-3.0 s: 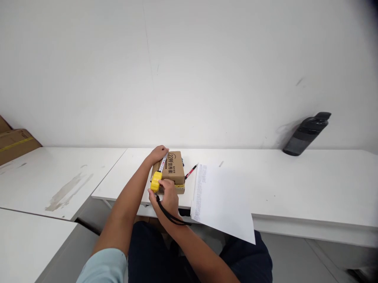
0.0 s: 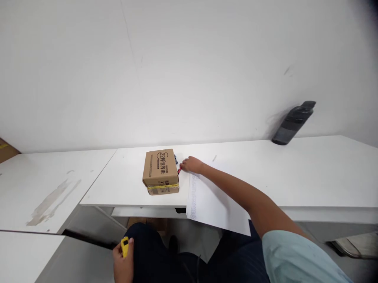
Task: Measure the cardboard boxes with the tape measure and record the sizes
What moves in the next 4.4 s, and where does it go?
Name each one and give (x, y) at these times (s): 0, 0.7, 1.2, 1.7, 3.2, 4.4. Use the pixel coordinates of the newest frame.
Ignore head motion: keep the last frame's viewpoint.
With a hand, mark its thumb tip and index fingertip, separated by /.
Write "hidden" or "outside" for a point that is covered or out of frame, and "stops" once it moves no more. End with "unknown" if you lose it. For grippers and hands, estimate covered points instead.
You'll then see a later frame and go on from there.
yellow tape measure: (125, 246) (146, 214) (149, 215) stops
red and black pen: (180, 169) (209, 166) (208, 168) (209, 167) (209, 166) (177, 158)
dark blue smartwatch: (176, 160) (176, 160) (176, 160) (176, 160) (176, 160) (175, 152)
left hand: (131, 236)/(127, 242) (151, 214)/(145, 211) (153, 214)/(147, 211) stops
right hand: (186, 164)/(183, 164) (200, 164)/(203, 173) (197, 169)/(206, 175) (197, 168)/(206, 174) (200, 169)/(209, 173) (175, 161)/(174, 153)

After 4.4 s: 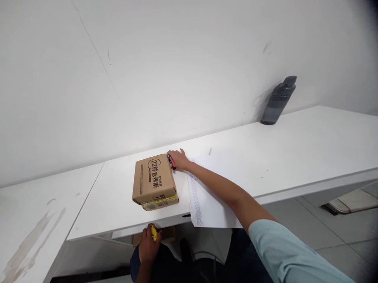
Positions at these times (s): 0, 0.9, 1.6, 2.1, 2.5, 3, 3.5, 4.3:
yellow tape measure: (154, 233) (153, 233) (155, 235) (156, 235) (166, 240) (209, 241) (190, 212) (182, 173)
red and black pen: (172, 162) (172, 161) (167, 151) (184, 153) (204, 176) (203, 181) stops
left hand: (158, 231)/(151, 224) (158, 231)/(151, 225) (158, 234)/(152, 227) (158, 235)/(152, 226) (172, 237)/(164, 228) (201, 252)/(193, 215) (148, 217)/(148, 224) (139, 188)/(135, 195)
right hand: (170, 166)/(167, 157) (171, 159)/(168, 153) (165, 149)/(168, 147) (186, 150)/(180, 147) (205, 174)/(198, 160) (207, 263)/(207, 223) (196, 222)/(192, 197) (185, 180)/(183, 163)

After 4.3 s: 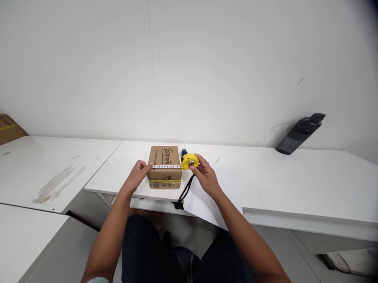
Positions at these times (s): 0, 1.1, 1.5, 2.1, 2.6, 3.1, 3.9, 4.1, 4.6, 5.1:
yellow tape measure: (190, 162) (189, 215) (174, 172) (176, 177) (180, 175) (182, 175) (182, 169) (183, 169) (192, 161) (171, 145)
left hand: (153, 163)/(147, 168) (172, 141)/(167, 147) (172, 144)/(164, 149) (172, 144)/(166, 149) (171, 143)/(166, 148) (170, 143)/(166, 148) (169, 143)/(166, 148) (170, 143)/(166, 148) (170, 143)/(166, 147) (166, 144)/(166, 148)
right hand: (191, 167)/(193, 155) (184, 220)/(198, 204) (171, 174)/(176, 159) (173, 182)/(179, 168) (177, 181)/(181, 172) (178, 180)/(181, 180) (180, 176)/(184, 179) (180, 176)/(184, 177) (196, 173)/(197, 161) (178, 159)/(185, 148)

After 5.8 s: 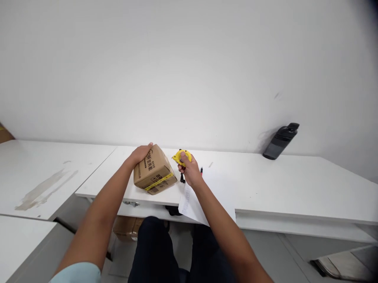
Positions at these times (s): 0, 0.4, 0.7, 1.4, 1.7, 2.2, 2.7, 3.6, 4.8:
yellow tape measure: (182, 158) (168, 164) (158, 196) (210, 163) (222, 162) (184, 168) (184, 169) (198, 190) (182, 164)
left hand: (154, 145)/(152, 155) (132, 164)/(129, 163) (141, 209)/(150, 218) (118, 175)/(113, 187) (103, 175)/(96, 183) (142, 172)/(136, 179) (137, 172)/(132, 178) (206, 196)/(200, 185) (180, 154)/(184, 159)
right hand: (182, 153)/(182, 155) (164, 162)/(167, 162) (158, 215)/(156, 189) (208, 167)/(207, 159) (221, 160)/(223, 153) (180, 170)/(182, 161) (180, 176)/(184, 164) (223, 196)/(216, 182) (199, 161)/(195, 167)

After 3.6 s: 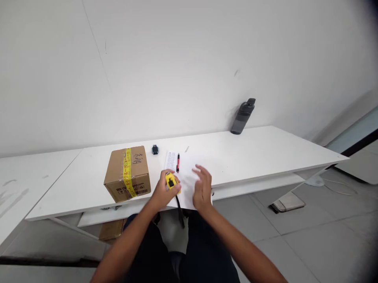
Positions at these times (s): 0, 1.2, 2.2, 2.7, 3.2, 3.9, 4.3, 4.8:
yellow tape measure: (171, 181) (156, 157) (158, 160) stops
red and black pen: (178, 163) (180, 154) (176, 157) stops
left hand: (179, 185)/(174, 175) (152, 147)/(158, 151) (159, 152)/(156, 150) (159, 152)/(157, 150) stops
right hand: (195, 180)/(188, 168) (172, 150)/(170, 157) (168, 159)/(171, 166) (169, 160)/(172, 166) stops

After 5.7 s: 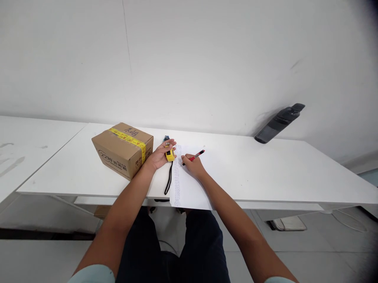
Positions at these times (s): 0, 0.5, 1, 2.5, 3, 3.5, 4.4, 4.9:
yellow tape measure: (170, 154) (170, 155) (170, 154) hidden hidden (138, 253) (137, 273) (148, 282)
red and black pen: (194, 157) (193, 157) (194, 156) (171, 161) stops
white paper sheets: (192, 178) (192, 178) (192, 178) (192, 178) (192, 178) (202, 175) (203, 180) (203, 180)
right hand: (182, 157)/(186, 164) (182, 156)/(185, 165) (182, 156)/(185, 164) (161, 160)/(155, 149) (157, 181)/(146, 172) (186, 202)/(178, 188) outside/(137, 257) unknown

